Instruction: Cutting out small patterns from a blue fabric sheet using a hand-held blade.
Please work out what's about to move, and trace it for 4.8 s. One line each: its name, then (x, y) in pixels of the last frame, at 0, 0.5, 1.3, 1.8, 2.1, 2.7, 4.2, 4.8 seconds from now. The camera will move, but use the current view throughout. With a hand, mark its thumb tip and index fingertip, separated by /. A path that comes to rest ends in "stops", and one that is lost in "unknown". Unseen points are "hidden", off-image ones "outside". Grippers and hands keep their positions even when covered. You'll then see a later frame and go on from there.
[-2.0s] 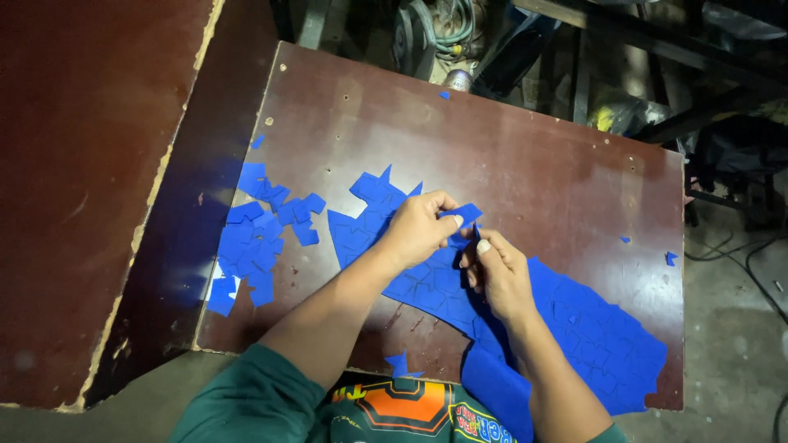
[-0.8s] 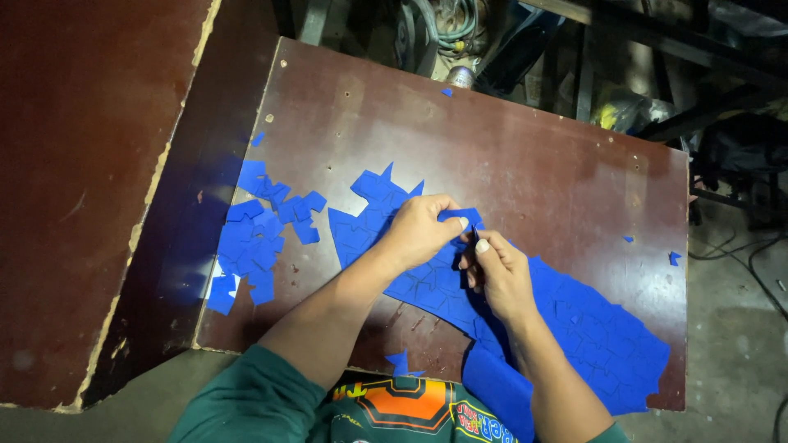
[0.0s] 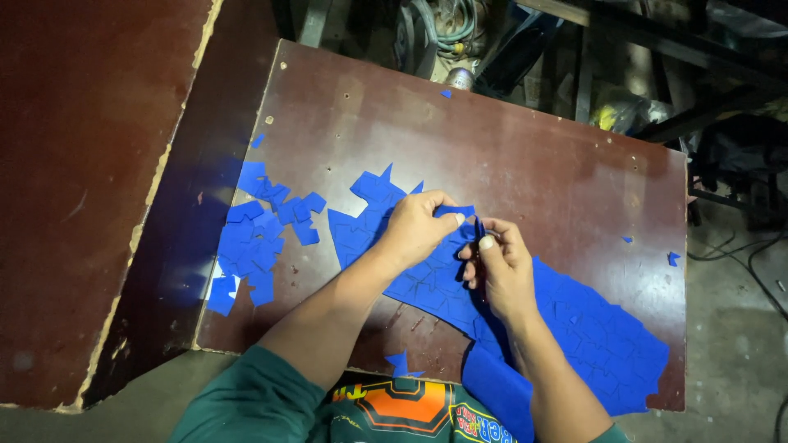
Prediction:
large blue fabric sheet: (520, 308) (535, 310) (536, 314) (535, 312) (535, 313) (535, 312) (544, 292) (544, 288)
small dark thread snips: (479, 234) (482, 231) (477, 240) (479, 239) (480, 237) (480, 236) (491, 219) (481, 221)
left hand: (455, 219)/(457, 216) (460, 211)/(462, 214) (464, 218)/(466, 227) (465, 223)/(468, 228) (468, 223)/(470, 228) (470, 227)/(470, 233) (385, 195)/(391, 176) (424, 266)/(427, 237)
right hand: (485, 240)/(480, 222) (489, 236)/(487, 216) (481, 240)/(468, 235) (481, 240)/(468, 239) (481, 239)/(469, 238) (481, 238)/(469, 241) (496, 220)/(482, 216) (489, 222)/(476, 218)

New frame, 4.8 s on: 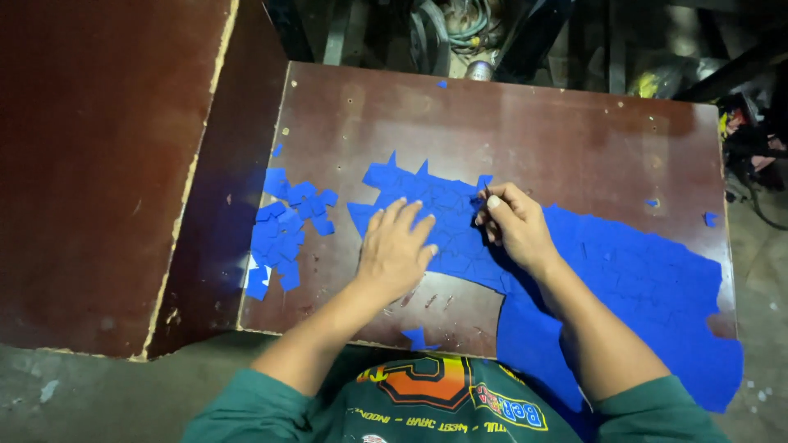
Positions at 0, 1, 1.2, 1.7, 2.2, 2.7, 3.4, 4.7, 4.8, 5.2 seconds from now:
large blue fabric sheet: (554, 258) (561, 230) (571, 224) (546, 215) (547, 212) (548, 209) (526, 203) (520, 187) stops
small dark thread snips: (485, 199) (588, 201) (595, 184) (551, 190) (554, 187) (554, 191) (505, 183) (544, 194) (541, 195) (559, 193)
left hand: (432, 247)/(432, 220) (405, 194)/(394, 166) (412, 214)/(399, 201) (391, 200)/(366, 176) (385, 214)/(377, 201) (401, 231)/(393, 231) (389, 279)/(389, 273) (420, 287)/(426, 276) (419, 287)/(416, 275) (423, 280)/(423, 266)
right hand: (492, 200)/(480, 198) (592, 207)/(601, 191) (594, 194)/(606, 181) (550, 202)/(564, 193) (555, 197)/(567, 187) (559, 198)/(568, 184) (510, 185)/(514, 175) (544, 199)/(556, 194) (539, 200)/(551, 194) (558, 202)/(563, 191)

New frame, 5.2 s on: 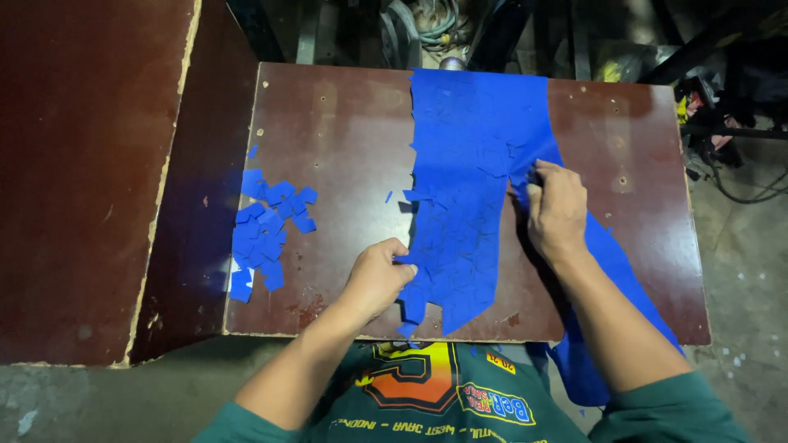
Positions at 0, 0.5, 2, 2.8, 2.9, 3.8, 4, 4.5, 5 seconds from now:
large blue fabric sheet: (492, 175) (493, 184) (506, 188) (505, 187) (504, 188) (502, 186) (502, 189) (494, 187) (484, 188)
small dark thread snips: (533, 177) (521, 221) (470, 290) (475, 297) (473, 300) (462, 281) (459, 282) (471, 288) (444, 265)
left hand: (409, 272)/(408, 258) (423, 271)/(415, 247) (446, 258)/(446, 253) (446, 263)/(450, 261) (446, 265)/(451, 264) (447, 272)/(445, 277) (445, 275)/(440, 279) (425, 277)/(429, 274) (396, 264)/(404, 256)
right hand: (532, 186)/(537, 176) (533, 214)/(516, 214) (471, 284)/(454, 282) (475, 285)/(457, 289) (470, 285)/(456, 303) (461, 277)/(454, 303) (458, 279)/(454, 303) (476, 287)/(459, 293) (447, 265)/(437, 262)

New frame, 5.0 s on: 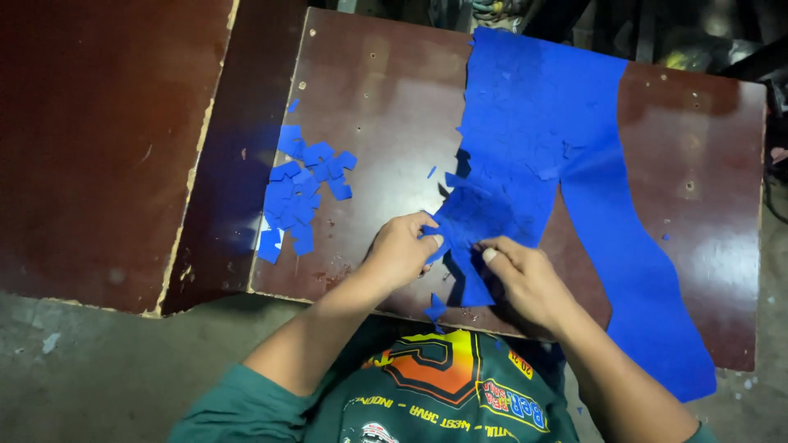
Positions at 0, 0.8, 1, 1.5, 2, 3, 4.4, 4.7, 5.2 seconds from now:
small dark thread snips: (481, 251) (463, 270) (457, 262) (449, 251) (447, 247) (443, 242) (441, 243) (439, 242) (434, 244)
left hand: (432, 244)/(439, 237) (433, 236)/(433, 239) (432, 232)/(432, 238) (429, 230)/(431, 237) (428, 245)/(431, 241) (421, 250)/(430, 246) (420, 249)/(427, 252) (419, 251)/(422, 259) (423, 254)/(418, 264)
right hand: (486, 252)/(474, 247) (455, 252)/(447, 268) (453, 252)/(448, 275) (451, 249)/(445, 272) (451, 246)/(441, 262) (445, 244)/(439, 261) (445, 245)/(436, 259) stops

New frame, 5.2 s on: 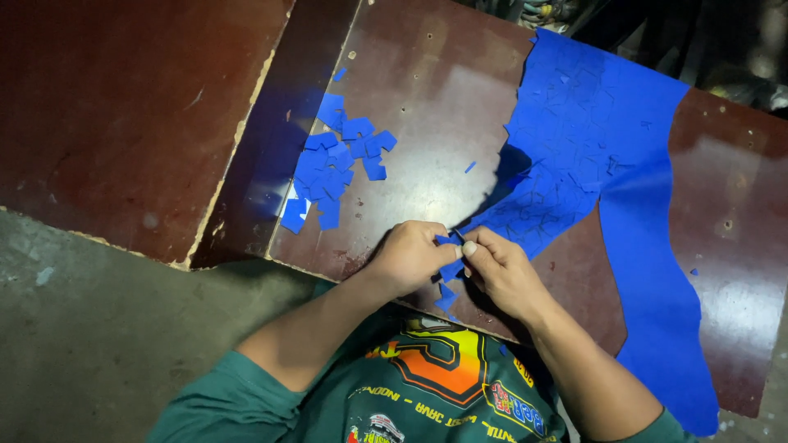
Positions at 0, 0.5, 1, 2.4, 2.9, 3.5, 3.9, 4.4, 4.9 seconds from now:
large blue fabric sheet: (581, 187) (588, 181) (590, 189) (599, 195) (601, 201) stops
small dark thread snips: (462, 241) (461, 245) (562, 228) (562, 196) (568, 202) (563, 191) (562, 189) stops
left hand: (450, 250)/(443, 259) (448, 224)/(444, 231) (526, 174)/(510, 165) (550, 156)/(543, 155) (549, 165)/(546, 159) (553, 162)/(545, 161) (553, 164)/(545, 169) (556, 167)/(548, 173) (556, 169)/(548, 175)
right hand: (469, 243)/(459, 253) (465, 243)/(455, 257) (574, 217)/(545, 224) (568, 197)/(546, 192) (574, 205)/(561, 191) (569, 194)/(549, 188) stops

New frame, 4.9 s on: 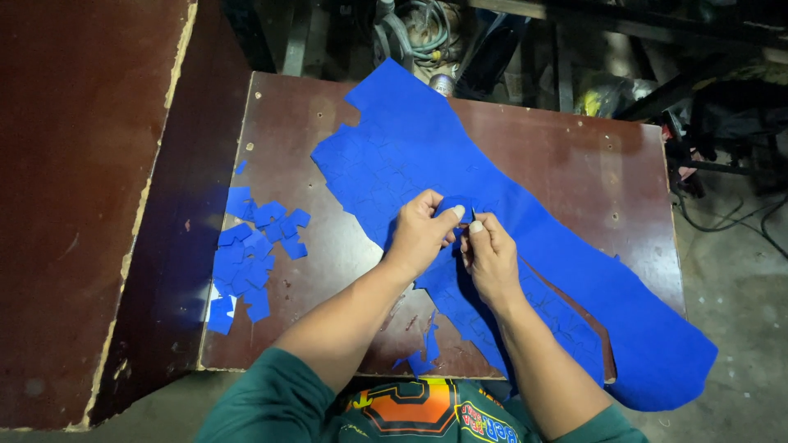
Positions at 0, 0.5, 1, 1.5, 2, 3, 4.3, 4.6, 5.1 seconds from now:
small dark thread snips: (474, 220) (475, 219) (476, 218) (488, 214) (499, 217) (468, 224) (474, 221) stops
left hand: (459, 210)/(455, 215) (462, 214)/(455, 219) (463, 218)/(459, 222) (462, 225)/(462, 223) (465, 227)/(460, 227) (452, 212)/(454, 215) (464, 221)/(463, 228) (466, 223)/(463, 229) (466, 228)/(463, 233)
right hand: (476, 223)/(461, 227) (477, 222)/(463, 228) (479, 223)/(466, 233) (492, 218)/(476, 219) (483, 222)/(483, 216) (473, 226)/(454, 233) (475, 222)/(459, 237) (476, 221)/(459, 234) (478, 222)/(461, 228)

